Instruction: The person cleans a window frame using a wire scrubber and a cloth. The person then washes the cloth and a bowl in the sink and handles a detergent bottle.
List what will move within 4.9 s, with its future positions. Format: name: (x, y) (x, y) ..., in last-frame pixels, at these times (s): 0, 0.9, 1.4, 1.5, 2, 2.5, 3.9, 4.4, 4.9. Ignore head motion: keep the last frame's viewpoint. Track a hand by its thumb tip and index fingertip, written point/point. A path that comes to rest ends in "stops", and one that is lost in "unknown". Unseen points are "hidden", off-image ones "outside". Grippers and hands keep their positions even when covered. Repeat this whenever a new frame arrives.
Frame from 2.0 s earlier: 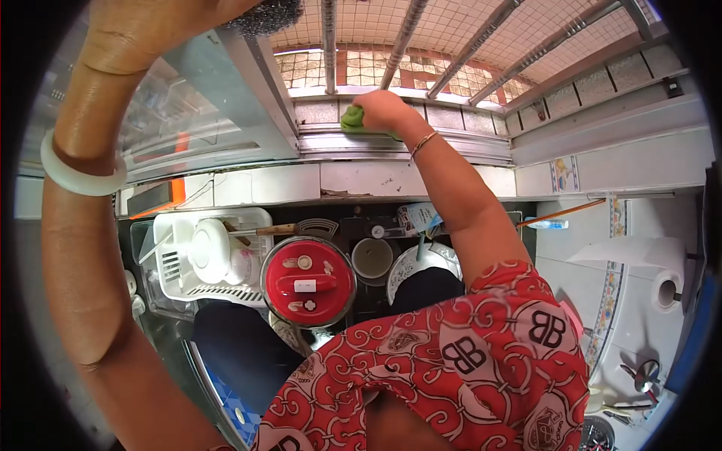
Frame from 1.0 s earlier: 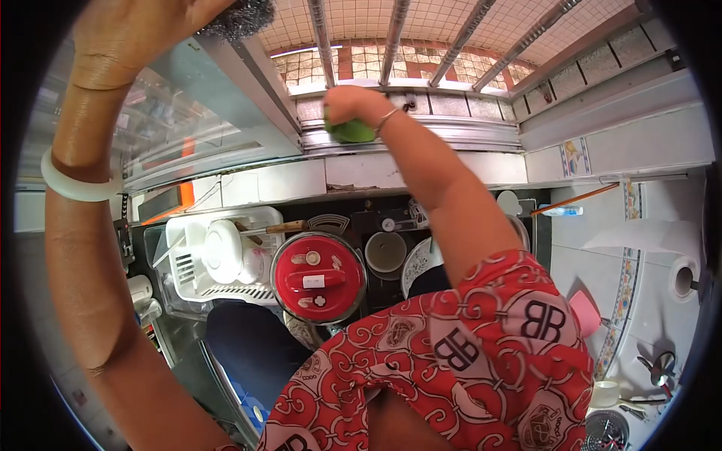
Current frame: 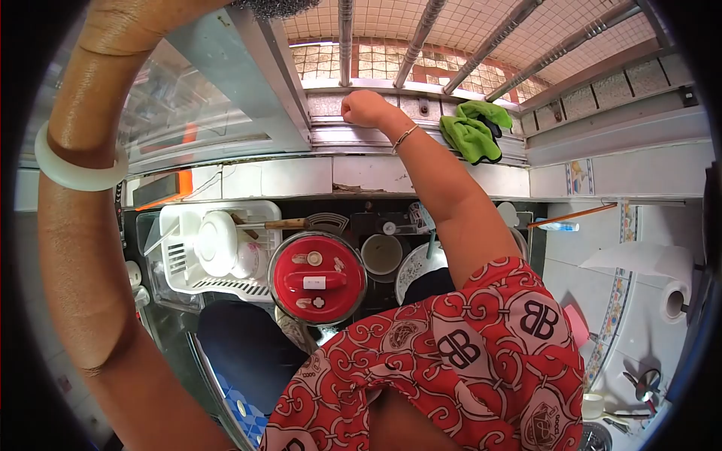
right hand: (347, 116)/(347, 116) (432, 114)/(431, 110) (474, 147)/(473, 145) (458, 151)/(457, 150) (448, 152)/(441, 154) (446, 151)/(443, 152) (461, 150)/(453, 150) (459, 158)/(446, 155) (455, 152)/(447, 150)

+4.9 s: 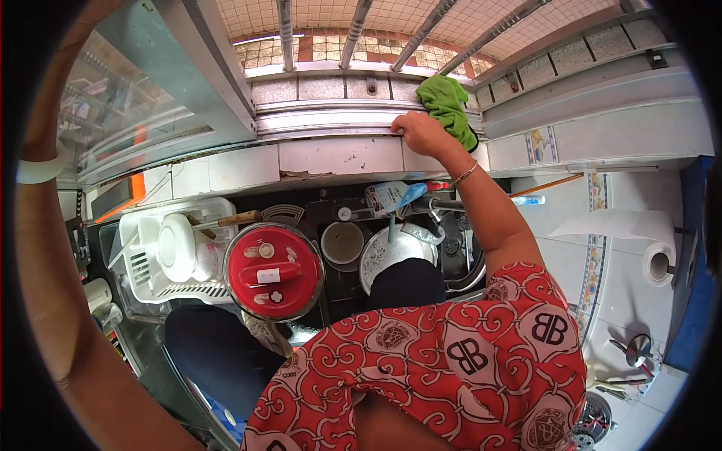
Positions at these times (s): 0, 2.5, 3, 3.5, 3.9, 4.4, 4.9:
green and grey cloth: (447, 107) (447, 107) (447, 107) (447, 107) (447, 107) (338, 99) (440, 100)

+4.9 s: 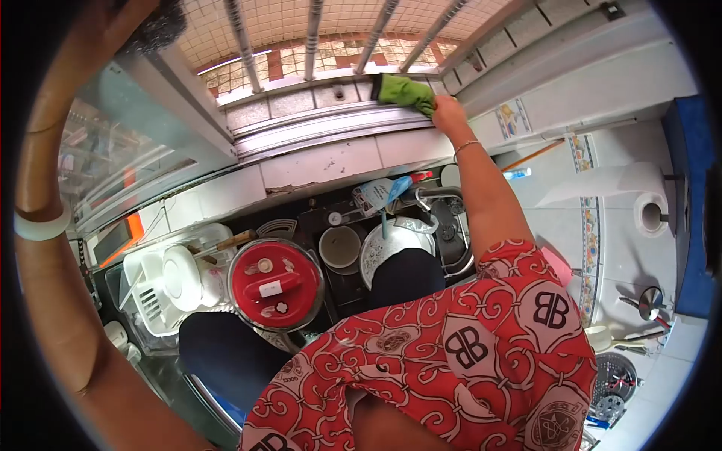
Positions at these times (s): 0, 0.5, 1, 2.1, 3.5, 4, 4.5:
green and grey cloth: (406, 94) (277, 117) (407, 96) (346, 93) (348, 84) (313, 98) (339, 98)
steel wire scrubber: (156, 27) (159, 28) (170, 11) outside outside stops
right hand: (434, 109)/(433, 108) (278, 149)/(270, 147) (433, 107)/(434, 105) (363, 92)/(367, 90) (317, 104)/(307, 96) (326, 76)/(319, 60) (383, 80)/(386, 77)

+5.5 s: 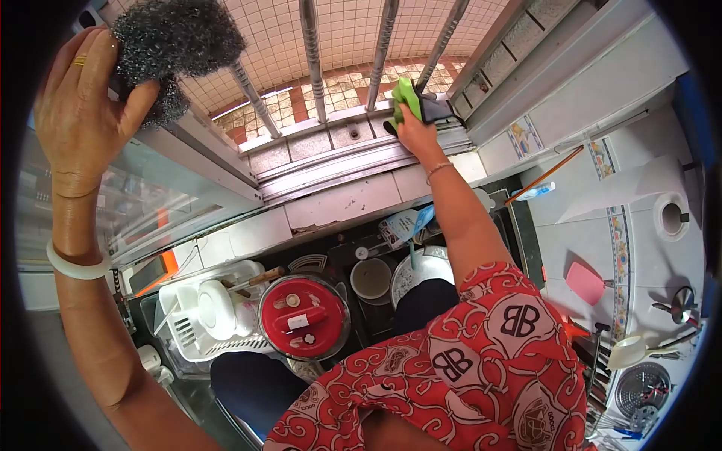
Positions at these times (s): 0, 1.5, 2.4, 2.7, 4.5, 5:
green and grey cloth: (413, 106) (476, 53) (478, 100) hidden hidden hidden
steel wire scrubber: (175, 47) (178, 41) (152, 132) hidden hidden hidden
left hand: (128, 74)/(110, 31) (138, 72)/(112, 28) (140, 71)/(110, 48) unknown
right hand: (402, 120)/(404, 109) (469, 61)/(474, 55) (487, 108)/(488, 110) unknown

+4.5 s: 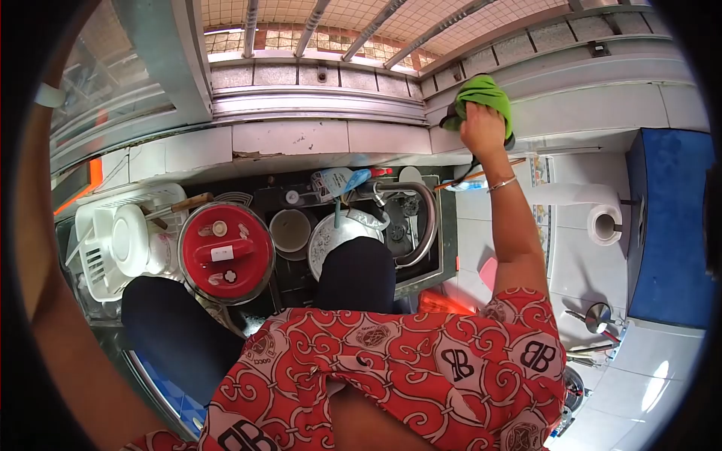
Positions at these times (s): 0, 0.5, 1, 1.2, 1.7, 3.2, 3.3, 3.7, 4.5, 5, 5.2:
green and grey cloth: hidden hidden (247, 130) (343, 121) hidden hidden (400, 280) (335, 244) stops
steel wire scrubber: hidden hidden hidden hidden hidden hidden hidden outside (265, 143) (130, 61) (168, 51)

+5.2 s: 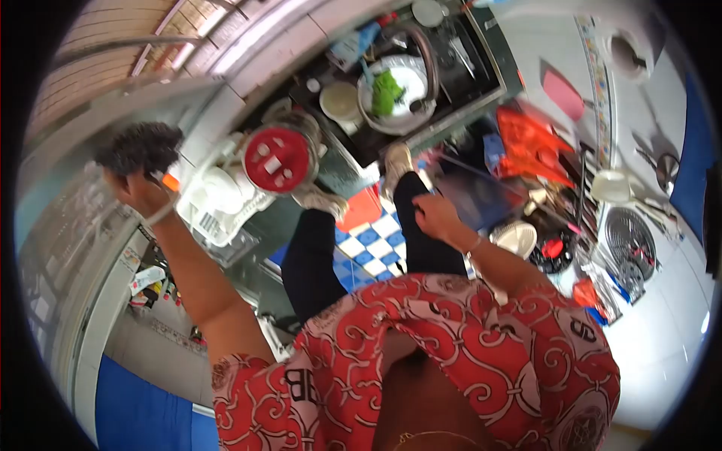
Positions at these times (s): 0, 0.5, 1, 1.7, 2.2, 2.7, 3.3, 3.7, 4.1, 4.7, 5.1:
steel wire scrubber: (144, 149) (238, 28) outside outside (262, 106) (212, 242) (127, 210) (137, 217) (179, 246) (232, 327) (243, 277)
sliding glass window panel: (85, 209) (109, 128) (121, 0) hidden (98, 85) (98, 85) hidden hidden hidden hidden hidden
left hand: (134, 157)/(116, 144) (212, 31)/(208, 2) outside outside (245, 122)/(239, 91) (206, 247)/(201, 248) (115, 214)/(102, 210) (125, 201)/(113, 200) (174, 255)/(157, 249) (231, 333)/(222, 333) (238, 283)/(232, 279)
right hand: (418, 212)/(416, 203) (421, 215)/(419, 206) (420, 215)/(419, 208) (420, 215)/(419, 206) (418, 211)/(416, 203) (401, 211)/(398, 198) (404, 209)/(407, 194) (388, 218)/(390, 207) (409, 251)/(409, 243) (437, 271)/(437, 262) (413, 247)/(410, 239)

